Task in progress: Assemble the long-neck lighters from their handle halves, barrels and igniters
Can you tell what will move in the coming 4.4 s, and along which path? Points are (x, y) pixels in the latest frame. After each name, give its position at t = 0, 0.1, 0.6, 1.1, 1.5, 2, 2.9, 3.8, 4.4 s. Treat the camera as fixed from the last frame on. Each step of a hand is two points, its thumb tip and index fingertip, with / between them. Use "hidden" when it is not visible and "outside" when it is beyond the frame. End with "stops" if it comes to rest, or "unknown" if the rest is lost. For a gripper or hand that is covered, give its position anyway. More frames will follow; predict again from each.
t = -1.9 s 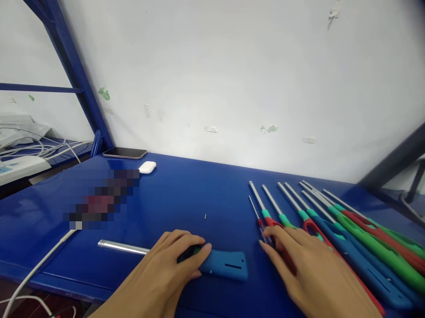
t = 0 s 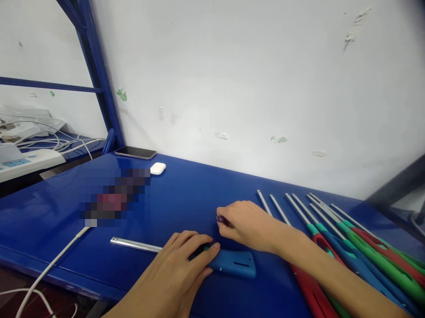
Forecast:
blue long-neck lighter: (201, 255) (201, 255) (200, 254) (189, 252) (198, 246) (188, 246) (196, 251) (194, 254) (193, 254)
small purple-handled screwdriver: (221, 219) (234, 218) (264, 247) (267, 231) (265, 225) (266, 222) (257, 241) (250, 253) (264, 235)
left hand: (202, 262)/(222, 251) (201, 261)/(221, 249) (201, 262)/(223, 251) (212, 259)/(228, 237) (220, 260)/(244, 240) (227, 260)/(237, 244) (225, 278)/(245, 252) (226, 277)/(241, 227) (228, 278)/(242, 230)
right hand: (223, 223)/(230, 232) (232, 224)/(244, 232) (270, 256)/(286, 264) (263, 233)/(284, 248) (260, 230)/(281, 235) (252, 223)/(278, 234) (247, 246)/(273, 253) (246, 262)/(267, 264) (241, 237)/(266, 254)

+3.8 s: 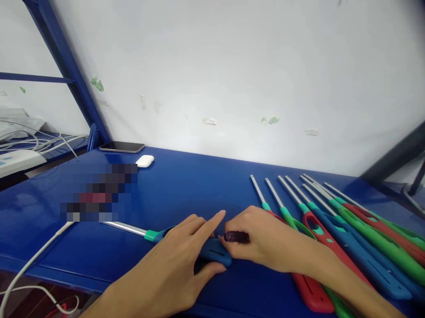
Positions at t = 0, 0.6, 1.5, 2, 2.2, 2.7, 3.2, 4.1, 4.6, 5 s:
small purple-handled screwdriver: (234, 237) (246, 218) (251, 221) (250, 221) (252, 220) (250, 222) (251, 224) (251, 229) (249, 226) (250, 221)
left hand: (213, 262)/(225, 212) (214, 262)/(226, 215) (219, 262)/(228, 239) (218, 262)/(228, 242) (219, 263)/(228, 243) (219, 262)/(228, 242) (219, 264)/(228, 244) (218, 262)/(227, 244) (218, 263)/(229, 239) (220, 261)/(229, 240)
right hand: (232, 245)/(251, 246) (222, 222)/(250, 237) (247, 202)/(247, 226) (245, 202)/(245, 225) (248, 201)/(246, 223) (249, 208)/(246, 228) (250, 211)/(247, 229) (234, 227)/(246, 243) (245, 215)/(246, 237) (239, 203)/(250, 230)

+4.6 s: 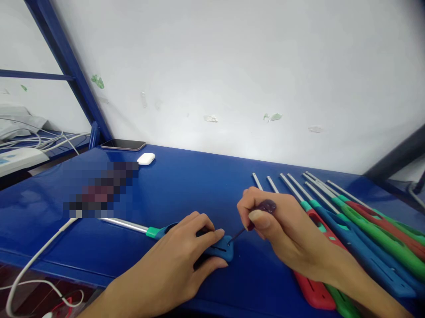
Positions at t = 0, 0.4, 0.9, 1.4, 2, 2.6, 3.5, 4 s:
small purple-handled screwdriver: (252, 223) (253, 219) (242, 213) (237, 222) (242, 227) (240, 225) (241, 219) (239, 226)
right hand: (248, 212)/(248, 234) (242, 200)/(252, 227) (237, 222)/(215, 209) (238, 224)/(216, 202) (240, 233)/(224, 213) (239, 226)/(221, 210) (239, 219)/(224, 203) (243, 223)/(226, 218)

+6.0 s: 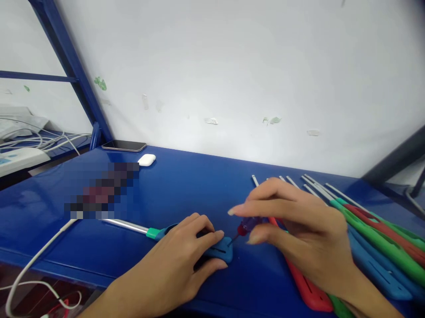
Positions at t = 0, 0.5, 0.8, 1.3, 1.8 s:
right hand: (241, 224)/(231, 212) (233, 221)/(249, 213) (249, 210)/(222, 196) (238, 225)/(233, 216) (244, 221)/(221, 206)

